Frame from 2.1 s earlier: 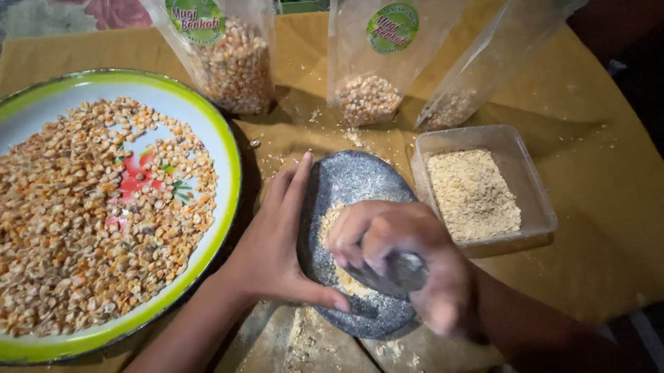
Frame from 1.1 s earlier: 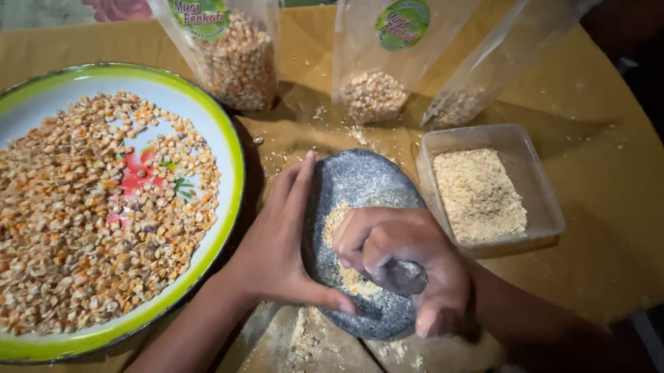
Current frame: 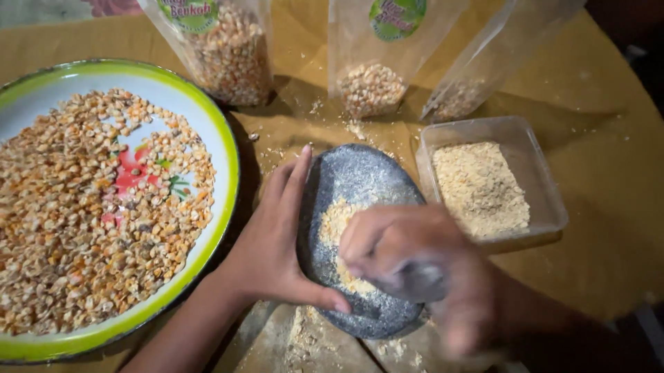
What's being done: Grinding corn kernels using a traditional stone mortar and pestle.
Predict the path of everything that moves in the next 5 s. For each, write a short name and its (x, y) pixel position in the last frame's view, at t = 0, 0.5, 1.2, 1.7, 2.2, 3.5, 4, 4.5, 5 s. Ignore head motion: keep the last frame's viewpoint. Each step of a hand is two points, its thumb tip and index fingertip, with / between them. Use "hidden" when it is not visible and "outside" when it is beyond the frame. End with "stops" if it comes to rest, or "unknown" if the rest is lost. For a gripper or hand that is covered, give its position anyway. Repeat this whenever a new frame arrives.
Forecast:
flat grey stone pestle: (412, 280) (411, 257) (398, 279) (429, 229) (390, 228) (360, 214) (369, 224) (365, 213) (373, 225)
left hand: (345, 309)/(309, 149) (343, 312)/(307, 150) (343, 310)/(305, 148) (342, 309)/(304, 149) (345, 310)/(309, 151) (300, 197)/(307, 157) stops
right hand: (460, 347)/(389, 288) (439, 292)/(398, 268) (424, 347)/(384, 288) (492, 237)/(434, 224) (390, 230)/(382, 223) (357, 224)/(354, 214) (356, 239)/(360, 229) (356, 225)/(362, 217) (362, 246)/(366, 228)

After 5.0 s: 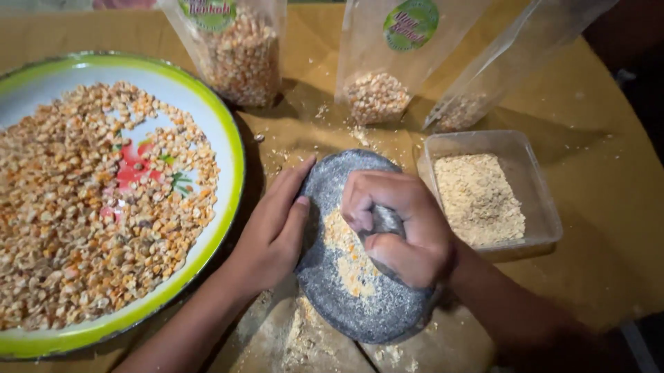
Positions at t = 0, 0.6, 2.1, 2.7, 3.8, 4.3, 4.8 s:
flat grey stone pestle: (384, 228) (365, 240) (360, 230) (394, 218) (405, 209) (372, 209) (360, 212)
right hand: (372, 248)/(377, 231) (356, 261)/(360, 249) (346, 247)/(351, 234) (393, 220)/(394, 211) (406, 208)/(407, 198) (364, 212)/(366, 199) (350, 228)/(354, 214)

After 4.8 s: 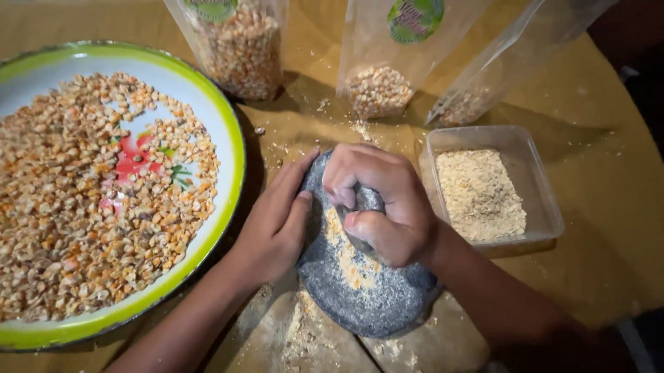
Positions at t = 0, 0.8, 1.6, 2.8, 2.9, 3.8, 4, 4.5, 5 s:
flat grey stone pestle: (363, 207) (394, 209) (350, 207) (357, 207) (353, 214) (369, 215) (371, 175) (345, 218) (339, 224)
left hand: (310, 191)/(318, 151) (330, 214)/(323, 154) (309, 201)/(316, 157) (345, 302)/(312, 145) (346, 300)/(311, 145) (352, 277)/(302, 156) (349, 267)/(304, 154) (351, 256)/(308, 152) (348, 257)/(308, 155)
right hand: (353, 223)/(357, 209) (403, 227)/(403, 205) (336, 223)/(343, 185) (337, 219)/(358, 187) (332, 235)/(345, 189) (350, 221)/(362, 189) (356, 176)/(370, 142) (328, 231)/(333, 191) (321, 236)/(329, 199)

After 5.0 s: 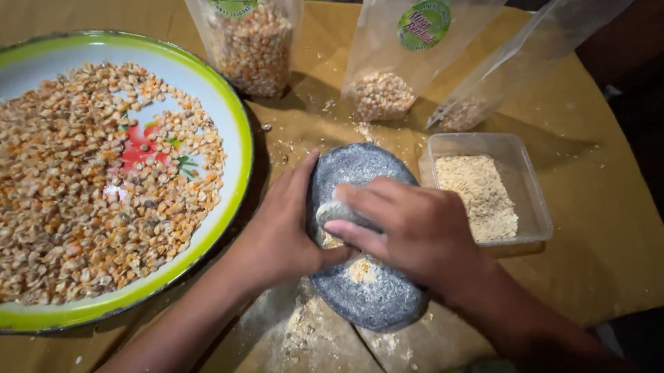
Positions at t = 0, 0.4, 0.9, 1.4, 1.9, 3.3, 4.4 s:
flat grey stone pestle: (348, 218) (385, 170) (355, 218) (375, 184) (361, 220) (379, 165) (375, 224)
left hand: (352, 252)/(317, 152) (346, 258)/(315, 149) (356, 264)/(314, 152) (359, 274)/(311, 149) (357, 265)/(310, 151) (359, 291)/(327, 145) (360, 277)/(330, 143)
right hand: (330, 229)/(339, 193) (370, 174)/(390, 158) (336, 223)/(353, 194) (356, 190)/(378, 157) (342, 226)/(360, 191) (364, 171)/(379, 141) (363, 233)/(370, 208)

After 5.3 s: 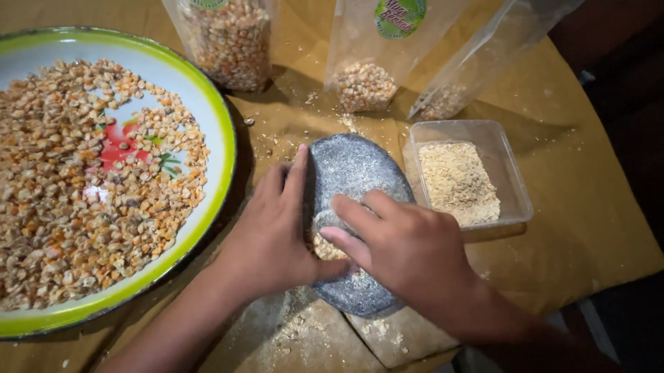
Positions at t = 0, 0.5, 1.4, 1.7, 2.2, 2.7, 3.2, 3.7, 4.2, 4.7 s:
flat grey stone pestle: (336, 225) (331, 231) (330, 232) (335, 233) (386, 194) (362, 154) (344, 186) (346, 158) (359, 184) (368, 219)
left hand: (353, 269)/(301, 146) (345, 266)/(303, 149) (342, 306)/(300, 146) (342, 292)/(298, 146) (346, 270)/(301, 146) (352, 276)/(312, 142) (335, 209)/(331, 174) (316, 185)/(322, 157) (334, 219)/(341, 202) (294, 170)/(310, 149)
right hand: (325, 232)/(337, 206) (318, 241)/(330, 210) (317, 243)/(329, 214) (321, 244)/(334, 213) (374, 198)/(380, 170) (345, 163)/(362, 147) (336, 199)/(332, 164) (382, 123)/(352, 118) (357, 183)/(385, 195) (318, 235)/(359, 222)

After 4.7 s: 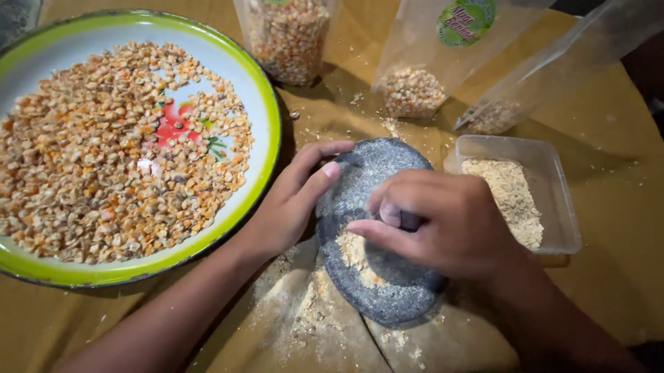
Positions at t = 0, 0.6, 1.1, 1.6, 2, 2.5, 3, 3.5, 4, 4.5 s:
flat grey stone pestle: (405, 226) (390, 228) (383, 226) (375, 232) (380, 225) (386, 226) (372, 231) (354, 228) (410, 175) (427, 223)
right hand: (352, 236)/(396, 228) (374, 203)/(384, 198) (360, 229)/(383, 204) (357, 223)/(365, 216) (363, 202)/(375, 207) (371, 200)/(382, 214) (358, 211)/(360, 215) (338, 201)/(346, 208) (395, 163)/(402, 159) (399, 239)/(434, 197)

